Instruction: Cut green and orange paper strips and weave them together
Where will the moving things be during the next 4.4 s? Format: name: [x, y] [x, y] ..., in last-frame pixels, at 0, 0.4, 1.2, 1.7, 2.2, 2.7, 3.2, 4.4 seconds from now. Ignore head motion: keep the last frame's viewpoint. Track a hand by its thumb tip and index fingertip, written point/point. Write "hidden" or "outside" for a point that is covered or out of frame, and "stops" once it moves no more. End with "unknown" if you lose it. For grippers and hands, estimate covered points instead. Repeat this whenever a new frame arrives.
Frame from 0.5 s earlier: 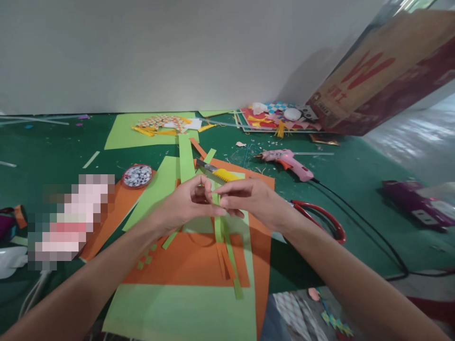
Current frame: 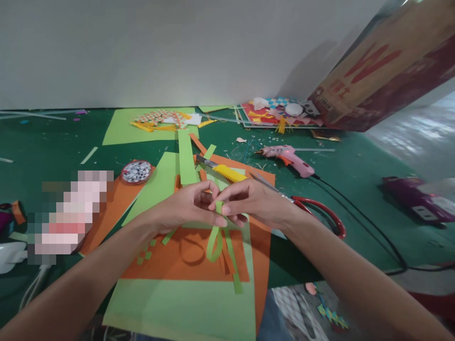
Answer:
thin green paper strip: [214, 242] [209, 237] [209, 229] [214, 219] [211, 221] [210, 219] [211, 218] [210, 222]
left hand: [230, 222]/[215, 205] [229, 229]/[220, 212] [225, 210]/[215, 210] [225, 195]/[213, 198] [223, 194]/[211, 196] [222, 191]/[211, 191] [222, 192]/[213, 191] [227, 201]/[224, 203]
right hand: [217, 214]/[213, 210] [217, 213]/[212, 211] [223, 206]/[212, 199] [223, 188]/[224, 193] [223, 186]/[219, 191] [227, 187]/[212, 181] [226, 187]/[211, 183] [222, 196]/[220, 200]

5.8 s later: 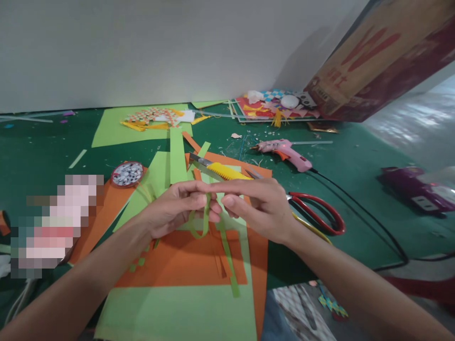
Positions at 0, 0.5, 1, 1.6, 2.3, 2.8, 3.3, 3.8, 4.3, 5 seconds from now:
thin green paper strip: [204, 220] [203, 221] [203, 221] [201, 230] [201, 222] [206, 224] [203, 216] [203, 216] [204, 215] [217, 193]
left hand: [212, 199]/[215, 197] [214, 199]/[216, 199] [216, 199]/[216, 203] [220, 205]/[217, 210] [222, 192]/[227, 213] [215, 188]/[222, 209] [219, 187]/[227, 213] [224, 192]/[220, 216] [225, 196]/[218, 219] [222, 196]/[220, 224]
right hand: [220, 196]/[198, 195] [217, 197]/[198, 193] [219, 197]/[200, 198] [213, 199]/[213, 209] [217, 187]/[224, 196] [213, 189]/[224, 194] [213, 188]/[224, 197] [213, 187]/[223, 197] [218, 182]/[224, 192] [226, 172]/[234, 183]

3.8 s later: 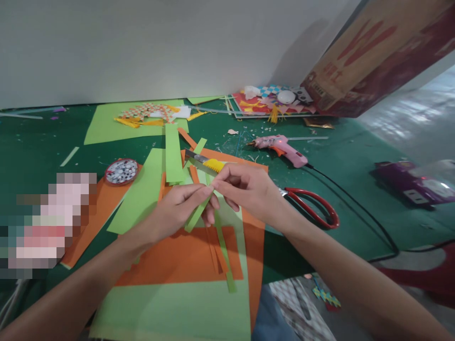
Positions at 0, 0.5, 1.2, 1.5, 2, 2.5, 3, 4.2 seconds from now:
thin green paper strip: [198, 213] [199, 212] [212, 190] [217, 184] [219, 178] [223, 171] [225, 169] [226, 176]
left hand: [219, 188]/[215, 213] [220, 193]/[213, 216] [217, 192]/[215, 221] [217, 192]/[211, 221] [215, 190]/[202, 215] [210, 186]/[201, 212] [210, 190]/[207, 214] [212, 198]/[211, 225]
right hand: [207, 184]/[218, 193] [212, 179]/[219, 189] [221, 168]/[229, 179] [226, 165]/[233, 175] [232, 159]/[238, 168] [239, 150]/[246, 160] [243, 146]/[251, 157] [244, 147]/[252, 158]

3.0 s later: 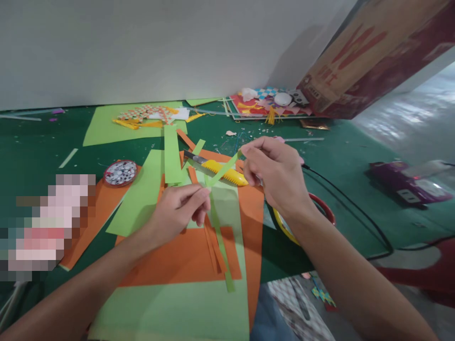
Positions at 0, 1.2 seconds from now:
left hand: [208, 191]/[206, 214] [211, 199]/[210, 226]

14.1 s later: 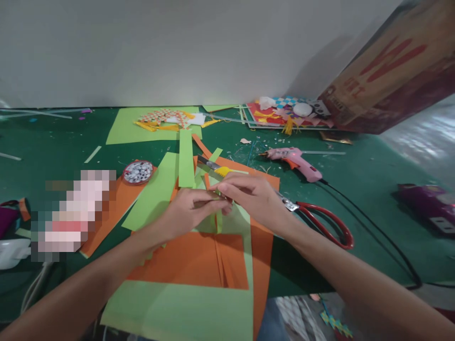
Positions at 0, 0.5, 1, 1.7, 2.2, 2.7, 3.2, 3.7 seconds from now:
left hand: [226, 203]/[228, 216] [225, 205]/[222, 217] [224, 192]/[220, 199] [225, 194]/[216, 199] [223, 193]/[216, 200] [225, 191]/[233, 204] [225, 192]/[225, 206] [226, 190]/[227, 202]
right hand: [218, 187]/[217, 202] [218, 193]/[215, 200] [223, 184]/[218, 191] [224, 184]/[222, 186] [221, 186]/[221, 188] [223, 186]/[221, 181] [222, 187]/[220, 184] [227, 183]/[219, 185]

